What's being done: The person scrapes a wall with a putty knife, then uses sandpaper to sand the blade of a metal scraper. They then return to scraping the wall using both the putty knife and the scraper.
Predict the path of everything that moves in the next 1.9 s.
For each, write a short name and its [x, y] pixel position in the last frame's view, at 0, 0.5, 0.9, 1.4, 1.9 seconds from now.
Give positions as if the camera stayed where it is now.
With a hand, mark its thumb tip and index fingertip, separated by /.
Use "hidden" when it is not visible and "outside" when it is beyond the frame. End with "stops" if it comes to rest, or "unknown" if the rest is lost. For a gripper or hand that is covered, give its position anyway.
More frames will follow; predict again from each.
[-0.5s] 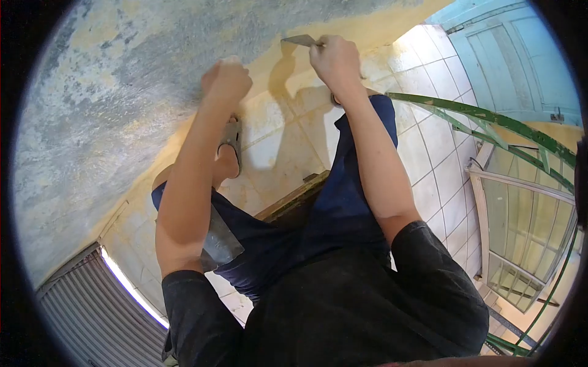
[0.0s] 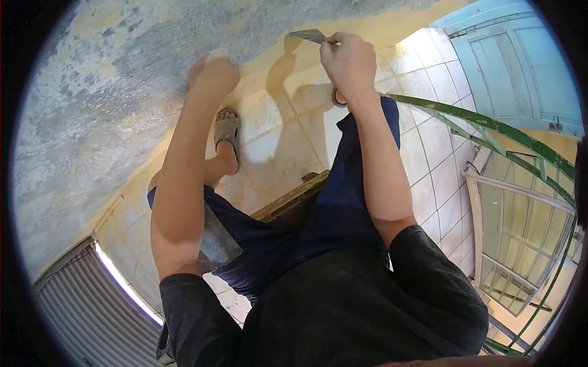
metal putty knife: [312, 36] [307, 33] [298, 40] [304, 38] [296, 44]
right hand: [325, 42]/[328, 42] [319, 40]/[325, 39] [310, 44]/[315, 44] [314, 41]/[318, 40] [307, 45]/[310, 45]

